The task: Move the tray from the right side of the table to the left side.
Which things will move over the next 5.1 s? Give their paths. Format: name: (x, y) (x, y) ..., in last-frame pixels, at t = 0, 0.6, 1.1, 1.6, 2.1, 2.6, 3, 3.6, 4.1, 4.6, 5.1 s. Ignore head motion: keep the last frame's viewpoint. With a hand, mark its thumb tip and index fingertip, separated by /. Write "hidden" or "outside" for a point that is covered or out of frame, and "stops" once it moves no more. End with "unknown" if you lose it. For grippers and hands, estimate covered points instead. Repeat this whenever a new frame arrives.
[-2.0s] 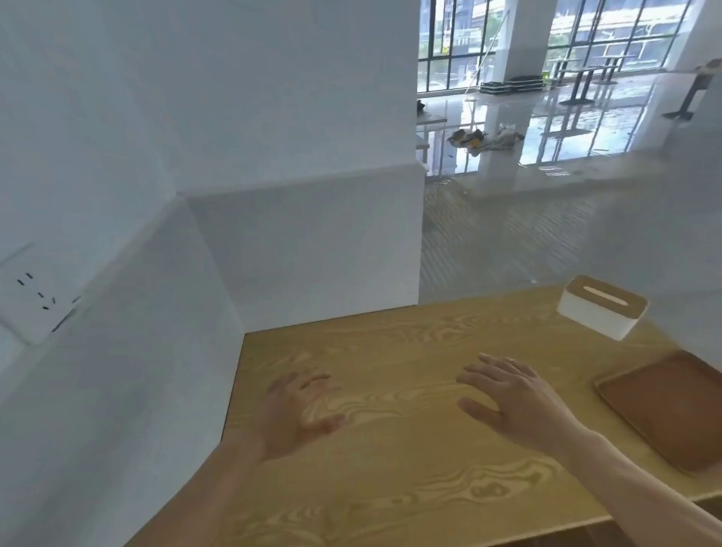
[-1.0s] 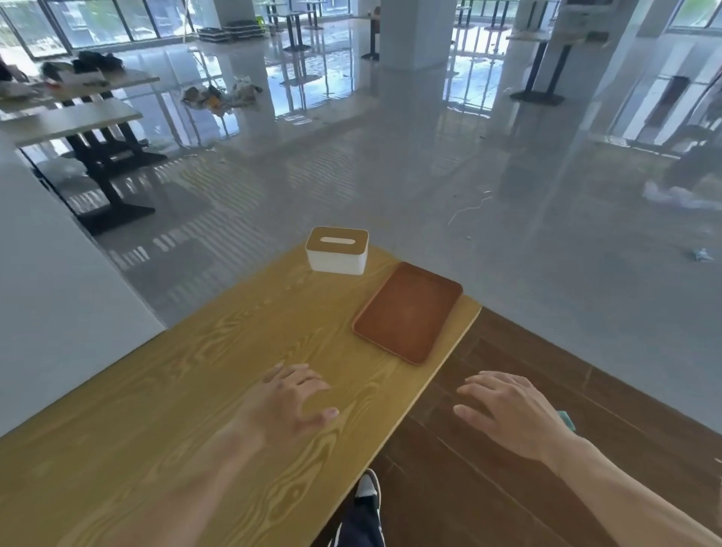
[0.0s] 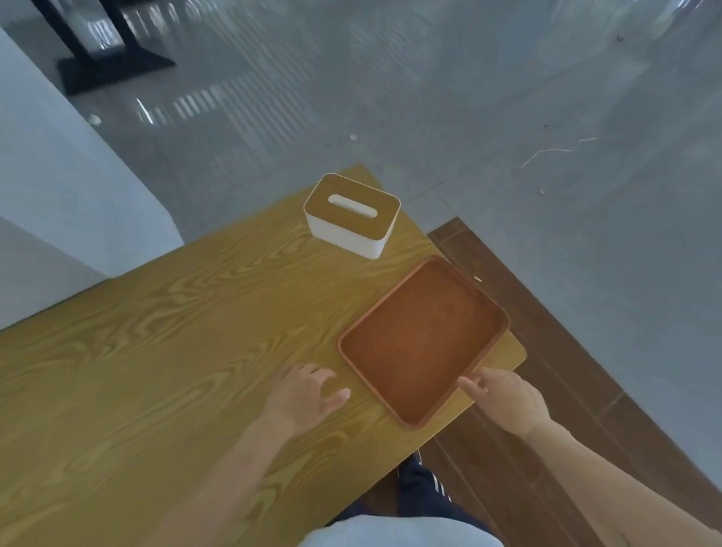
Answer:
brown wooden tray: (423, 339) (426, 338) (405, 348) (304, 405) outside outside (63, 535) (82, 435) (81, 420) (71, 420) (66, 420)
left hand: (348, 388)/(332, 374) (363, 376)/(352, 374) (324, 398)/(319, 393) (230, 518)/(213, 521) outside outside outside outside outside outside (8, 527)/outside
right hand: (463, 374)/(472, 387) (480, 351)/(489, 353) (462, 369)/(468, 356) (382, 396)/(385, 376) (249, 523)/(257, 487) outside (156, 520)/(175, 496) (145, 447)/(173, 442) (128, 445)/(164, 445) (139, 432)/(186, 410) (142, 436)/(166, 376)

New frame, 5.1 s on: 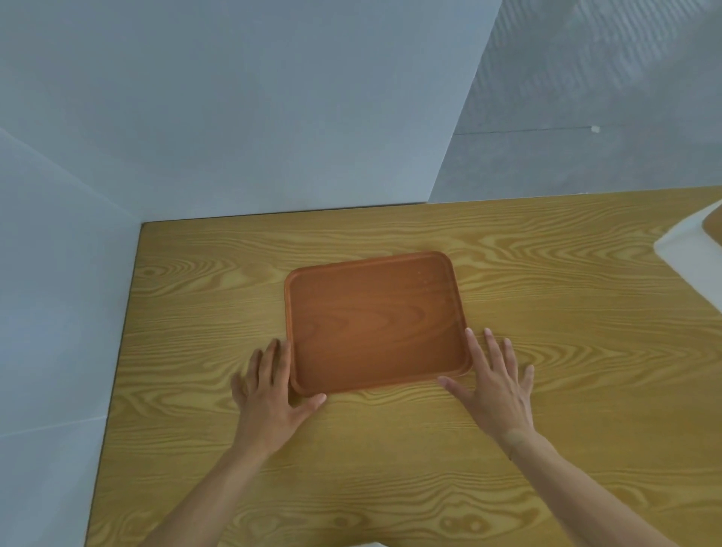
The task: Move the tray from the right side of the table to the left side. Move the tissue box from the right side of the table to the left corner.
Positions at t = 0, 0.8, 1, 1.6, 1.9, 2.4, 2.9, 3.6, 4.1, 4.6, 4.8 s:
brown wooden tray: (376, 323) (366, 260) (366, 259) (365, 251) stops
left hand: (322, 393)/(283, 341) (312, 319)/(278, 270) (312, 318)/(279, 268) (305, 307)/(293, 280) (350, 335)/(350, 305) (546, 442)/(539, 390) outside/(717, 493) outside/(707, 358) (719, 279)/outside (700, 262)/outside (705, 263)/outside
right hand: (440, 377)/(471, 329) (420, 310)/(450, 271) (419, 309)/(450, 269) (432, 308)/(447, 285) (462, 357)/(469, 339) (707, 529)/(696, 492) outside outside outside outside outside

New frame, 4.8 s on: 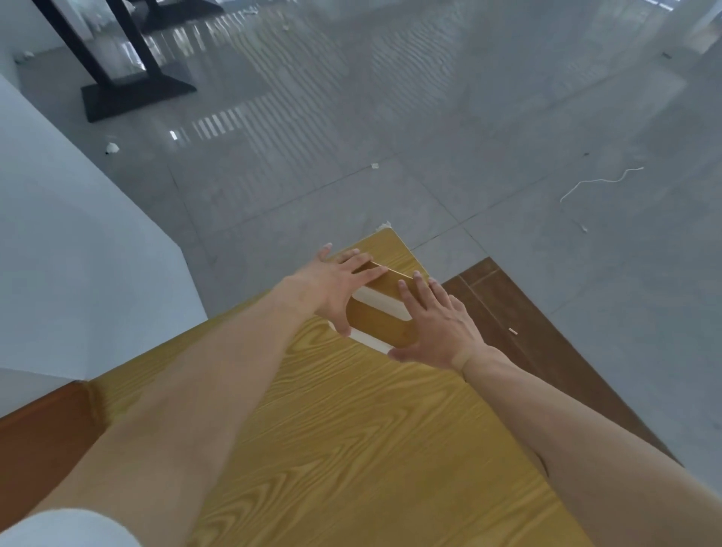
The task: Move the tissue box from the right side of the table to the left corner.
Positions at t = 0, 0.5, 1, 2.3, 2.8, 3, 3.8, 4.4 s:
white tissue box with wooden lid: (380, 307) (365, 359) (333, 482) outside outside outside outside outside
left hand: (348, 335)/(382, 263) (349, 418)/(347, 318) outside/(288, 491) unknown
right hand: (388, 354)/(403, 278) (404, 415)/(377, 322) outside/(337, 468) outside outside outside outside outside

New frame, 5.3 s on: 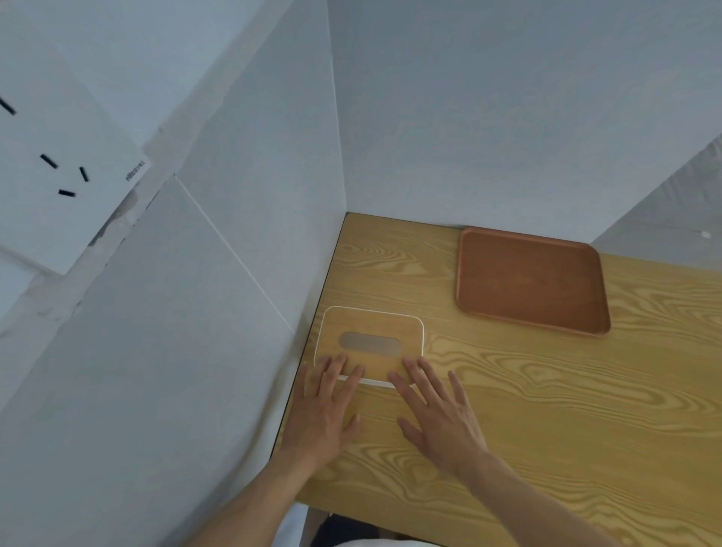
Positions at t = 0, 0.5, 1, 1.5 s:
white tissue box with wooden lid: (369, 345) (369, 302) (369, 254) (376, 218)
left hand: (357, 417)/(355, 368) (356, 358)/(358, 318) (351, 304)/(359, 266) (358, 270)/(365, 230)
right hand: (401, 422)/(397, 374) (400, 362)/(391, 321) (404, 298)/(386, 266) (414, 258)/(391, 230)

